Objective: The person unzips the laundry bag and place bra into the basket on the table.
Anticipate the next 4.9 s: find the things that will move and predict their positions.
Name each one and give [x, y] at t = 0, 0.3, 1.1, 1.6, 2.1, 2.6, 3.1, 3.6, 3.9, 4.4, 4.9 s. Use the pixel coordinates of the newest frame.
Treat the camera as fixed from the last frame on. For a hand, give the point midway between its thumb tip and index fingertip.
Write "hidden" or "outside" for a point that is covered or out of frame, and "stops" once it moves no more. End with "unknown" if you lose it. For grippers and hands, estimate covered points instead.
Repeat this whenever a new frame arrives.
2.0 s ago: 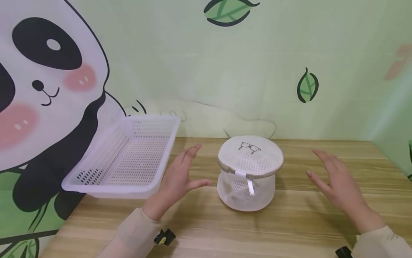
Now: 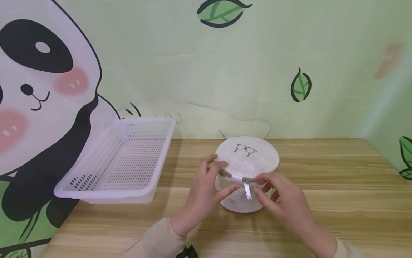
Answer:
white round mesh laundry bag: [246, 173] [246, 174] [247, 174] [248, 174] [246, 175] [242, 174] [243, 175] [243, 175] [241, 175] [238, 175] [237, 176]
left hand: [228, 172] [229, 172] [229, 174] [228, 176] [228, 177] [228, 178] [236, 177] [235, 177] stops

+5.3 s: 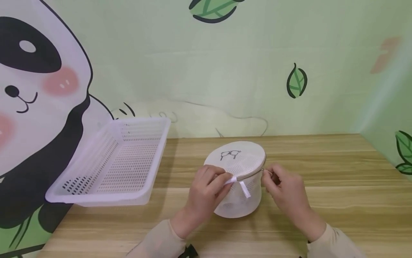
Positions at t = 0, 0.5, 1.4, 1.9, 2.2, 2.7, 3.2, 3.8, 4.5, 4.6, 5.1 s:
left hand: [228, 174] [221, 172] [232, 176] [235, 179] [235, 179] [234, 178] [233, 178] [230, 177] [227, 174] [227, 174] [223, 170]
right hand: [260, 172] [260, 173] [252, 180] [247, 185] [245, 188] [243, 188] [244, 188] [249, 183] [255, 177] [255, 177] [252, 182]

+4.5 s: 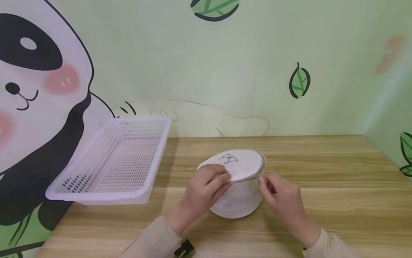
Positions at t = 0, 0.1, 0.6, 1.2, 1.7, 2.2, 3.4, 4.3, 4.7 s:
left hand: [227, 175] [227, 175] [224, 171] [238, 180] [238, 182] [237, 182] [234, 181] [226, 178] [225, 174]
right hand: [256, 179] [256, 179] [252, 183] [248, 189] [242, 193] [241, 194] [248, 188] [262, 173] [263, 171]

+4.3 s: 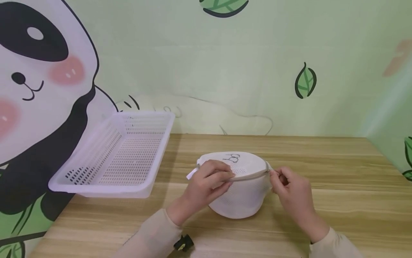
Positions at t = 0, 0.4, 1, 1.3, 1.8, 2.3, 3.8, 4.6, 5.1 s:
left hand: [229, 175] [228, 172] [231, 172] [237, 177] [241, 181] [240, 181] [231, 179] [234, 181] [243, 186]
right hand: [265, 172] [266, 171] [266, 173] [265, 176] [255, 184] [249, 187] [261, 177] stops

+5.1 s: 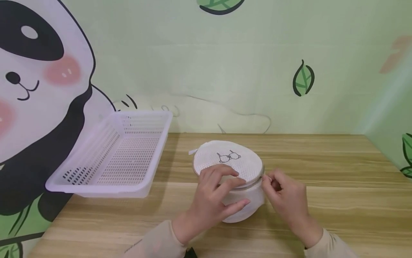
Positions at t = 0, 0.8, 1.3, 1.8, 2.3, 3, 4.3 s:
left hand: [241, 185] [237, 182] [237, 181] [236, 184] [235, 182] [229, 178] [237, 180]
right hand: [260, 177] [252, 184] [248, 189] [248, 189] [251, 186] [259, 176] [251, 177]

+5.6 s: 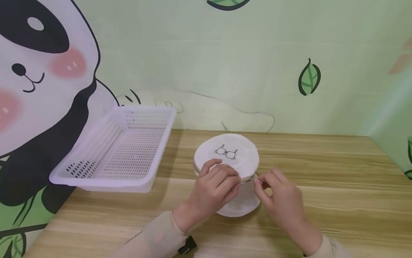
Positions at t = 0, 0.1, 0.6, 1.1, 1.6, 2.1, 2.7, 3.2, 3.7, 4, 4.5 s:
white round mesh laundry bag: [229, 174] [228, 174] [233, 176] [238, 173] [242, 172] [240, 173] [242, 174] [243, 175] [239, 176] [236, 178] [234, 179]
left hand: [232, 175] [233, 175] [232, 180] [225, 168] [223, 163] [234, 172] [240, 173] [239, 173] [235, 175] stops
right hand: [251, 179] [251, 179] [262, 172] [263, 172] [261, 174] [260, 175] [251, 180] [246, 185] [249, 185] [250, 184] [252, 183]

